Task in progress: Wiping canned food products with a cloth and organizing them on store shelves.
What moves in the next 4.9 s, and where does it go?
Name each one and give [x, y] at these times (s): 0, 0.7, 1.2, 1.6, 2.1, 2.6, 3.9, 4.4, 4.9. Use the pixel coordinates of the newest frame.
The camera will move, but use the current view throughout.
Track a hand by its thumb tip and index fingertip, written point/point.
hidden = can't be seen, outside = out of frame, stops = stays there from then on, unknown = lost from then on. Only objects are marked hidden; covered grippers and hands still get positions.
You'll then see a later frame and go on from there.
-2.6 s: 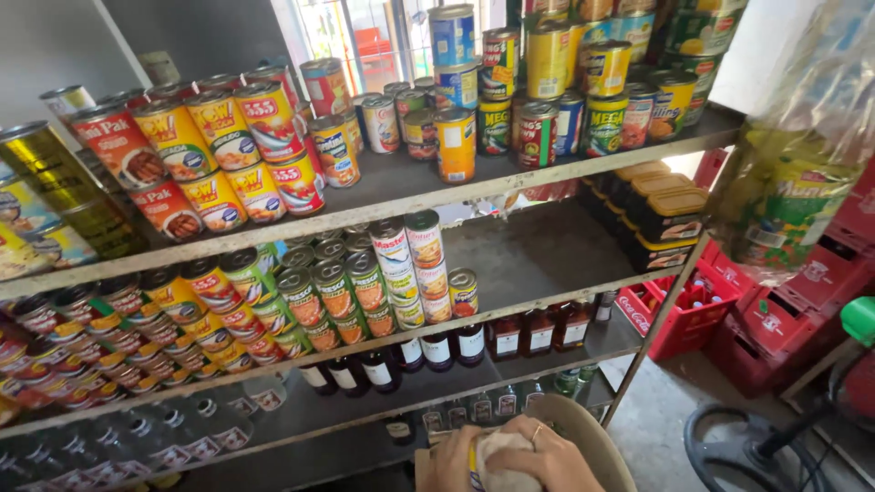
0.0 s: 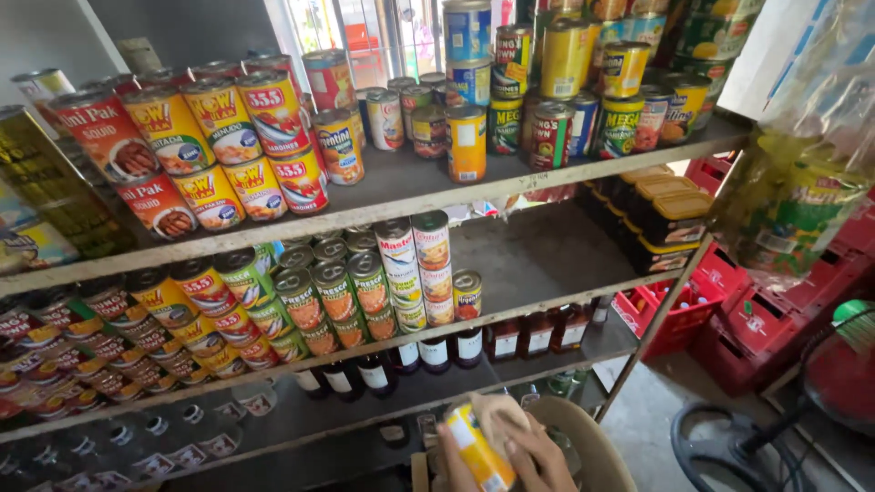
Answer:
beige wiping cloth: [503, 418] [485, 431] [491, 405] [516, 405] [521, 422] [520, 406] [480, 423] [475, 386] [503, 398]
yellow-orange Argentina can: hidden [456, 424] [471, 439] [482, 451] [498, 467] [501, 463] [453, 450] [473, 445] [492, 457]
right hand: [508, 444]/[498, 421] [501, 462]/[500, 439] [502, 426]/[498, 408] [520, 431]/[505, 405] [524, 433]/[510, 414] [525, 426]/[515, 397] [479, 439]/[473, 413] [490, 405]/[473, 386] [516, 405]/[500, 386]

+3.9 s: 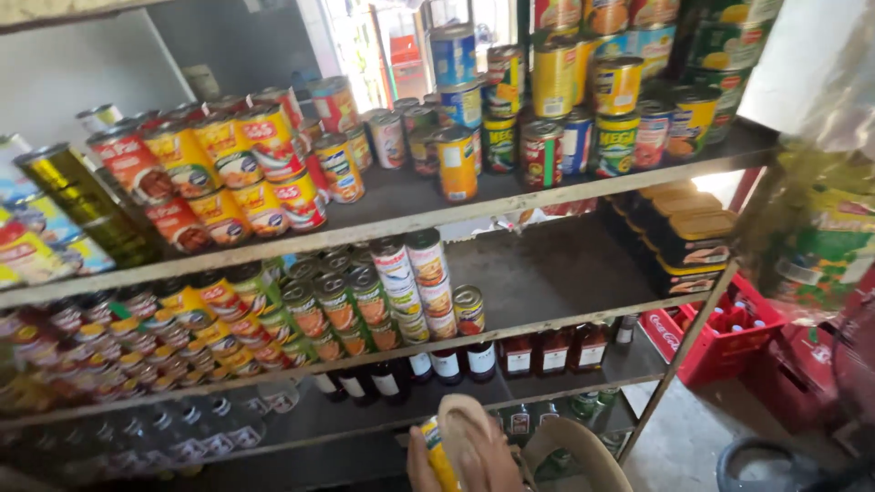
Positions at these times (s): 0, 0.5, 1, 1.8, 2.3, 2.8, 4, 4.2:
beige wiping cloth: [465, 430] [461, 394] [486, 408] [491, 437] [502, 458] [498, 451] [414, 236] [414, 235]
yellow-orange Argentina can: [440, 455] [451, 452] [476, 466] [466, 433] [478, 454] [441, 380] [334, 103] [336, 104]
left hand: [454, 446]/[416, 439] [422, 426]/[447, 417] [462, 438]/[480, 439] [446, 426]/[472, 422] [442, 426]/[466, 418] [452, 377]/[433, 346] [352, 164]/[338, 145] [355, 165]/[337, 144]
right hand: [461, 447]/[459, 421] [473, 413]/[460, 394] [498, 415]/[486, 396] [481, 459]/[488, 415] [507, 425]/[496, 398] [467, 427]/[471, 374] [345, 134]/[355, 114] [342, 136]/[359, 110]

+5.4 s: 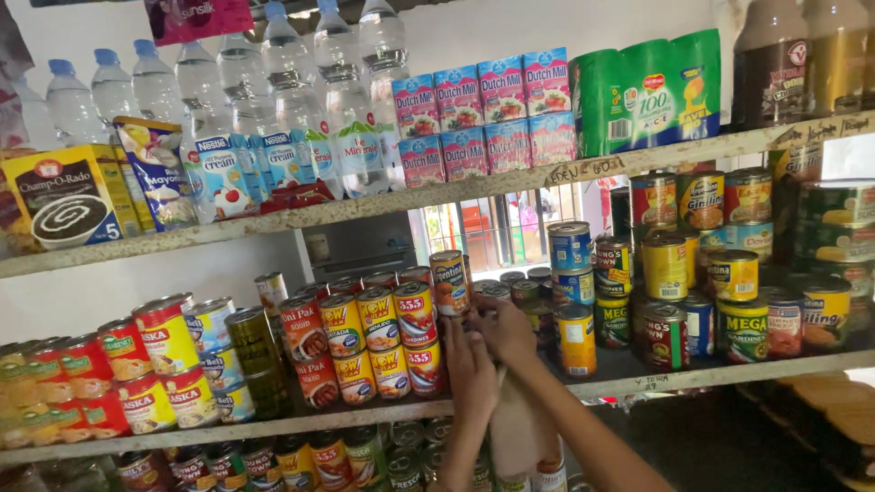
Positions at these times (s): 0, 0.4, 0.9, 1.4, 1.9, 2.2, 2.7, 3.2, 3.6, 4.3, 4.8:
beige wiping cloth: [520, 426] [627, 443] [651, 484] outside outside outside outside outside outside outside outside
yellow-orange Argentina can: [576, 340] [565, 317] [568, 378] outside outside outside outside outside outside outside outside
left hand: [474, 334]/[456, 316] [566, 335]/[540, 315] [561, 381]/[556, 369] outside outside outside outside outside outside outside outside
right hand: [474, 318]/[480, 299] [590, 339]/[597, 316] [672, 401]/[660, 376] outside outside outside outside outside outside outside outside

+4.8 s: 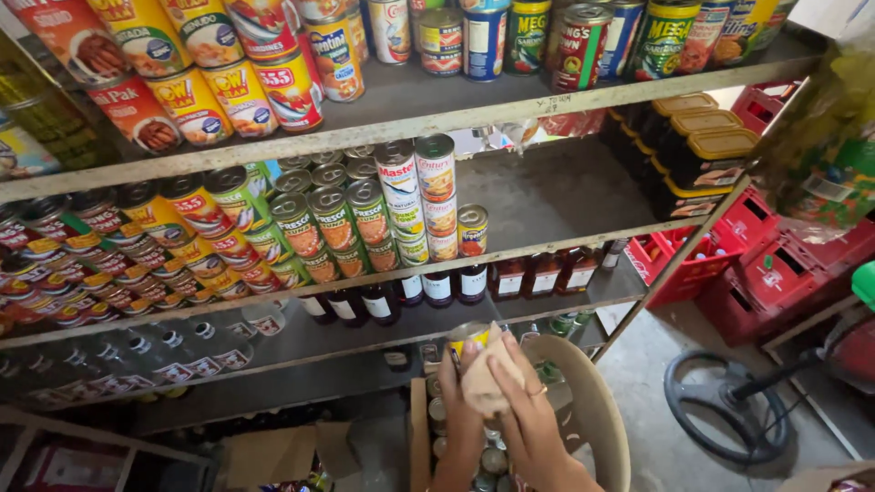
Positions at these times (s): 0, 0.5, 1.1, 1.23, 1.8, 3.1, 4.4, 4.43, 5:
beige wiping cloth: [489, 379] [482, 379] [517, 378] [509, 378] [534, 355] [511, 391] [509, 381] [509, 377] [525, 381]
yellow-orange Argentina can: [469, 344] [472, 343] [483, 375] [479, 390] [503, 384] [477, 367] [456, 358] stops
left hand: [467, 346]/[475, 340] [458, 351]/[476, 341] [524, 402]/[497, 347] [527, 407]/[501, 353] [527, 407]/[507, 352] [434, 348]/[470, 335] [438, 357]/[454, 341] [446, 362]/[452, 342] [428, 341]/[457, 341]
right hand: [509, 397]/[498, 358] [497, 398]/[483, 365] [519, 400]/[504, 373] [512, 397]/[496, 369] [532, 367]/[526, 344] [503, 340]/[486, 318] [515, 391]/[490, 371] [513, 382]/[493, 363] [538, 379]/[507, 358]

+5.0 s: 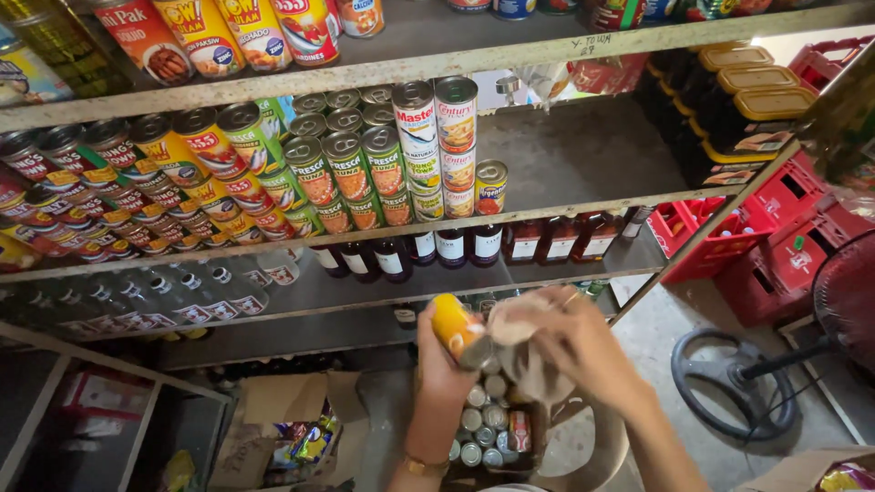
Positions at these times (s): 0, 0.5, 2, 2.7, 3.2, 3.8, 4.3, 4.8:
beige wiping cloth: [526, 348] [482, 295] [495, 306] [480, 288] [479, 287] [533, 310] [493, 236] [465, 132]
yellow-orange Argentina can: [461, 331] [474, 350] [465, 321] [468, 331] [469, 339] [447, 293] [440, 133] [394, 7]
left hand: [431, 306]/[460, 307] [442, 321]/[468, 308] [455, 298]/[457, 293] [467, 296]/[456, 283] [459, 293]/[465, 287] [441, 275]/[449, 267] [437, 134]/[420, 101] [400, 24]/outside
right hand: [539, 348]/[510, 325] [479, 314]/[457, 292] [505, 324]/[500, 290] [485, 320]/[482, 279] [497, 313]/[494, 274] [528, 273]/[523, 276] [453, 180]/[463, 137] [416, 56]/[402, 24]

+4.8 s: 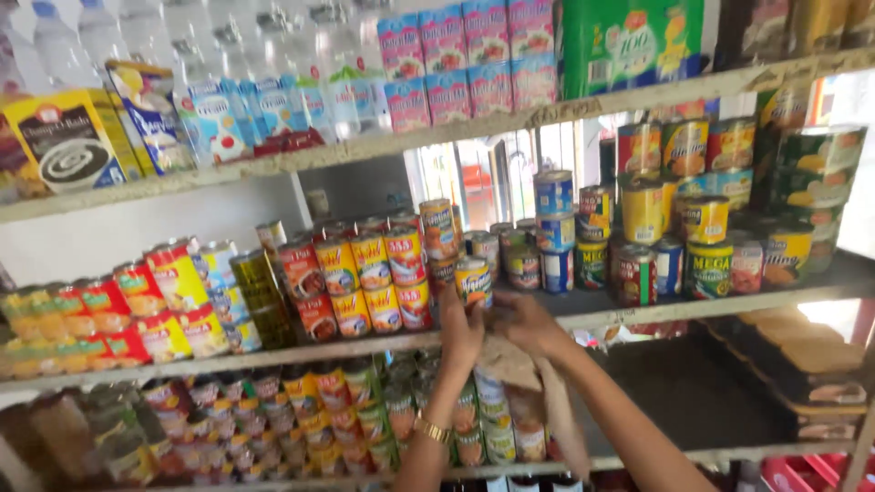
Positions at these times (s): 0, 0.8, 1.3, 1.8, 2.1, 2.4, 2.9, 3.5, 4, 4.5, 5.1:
beige wiping cloth: [526, 376] [509, 381] [514, 381] [517, 391] [550, 379] [620, 365] [822, 287] [818, 287] [784, 258] [714, 283] [605, 481]
yellow-orange Argentina can: [473, 284] [451, 295] stops
yellow-labeled can: hidden hidden hidden hidden hidden hidden hidden [642, 201] [642, 188] [622, 249] [572, 474]
left hand: [478, 303]/[464, 287] [457, 323]/[450, 307] [457, 324]/[448, 305] [462, 329]/[446, 307] [509, 315]/[500, 301] [580, 304]/[580, 296] [664, 211]/[650, 181] [659, 219]/[637, 186] [659, 210]/[655, 179] [643, 248]/[628, 235] [576, 456]/[580, 451]
right hand: [489, 324]/[479, 304] [476, 335]/[460, 322] [472, 336]/[457, 322] [476, 343]/[459, 329] [522, 327]/[516, 302] [604, 314]/[600, 286] [705, 214]/[732, 180] [698, 217]/[715, 181] [669, 216]/[667, 194] [698, 240]/[700, 223] [605, 473]/[607, 433]

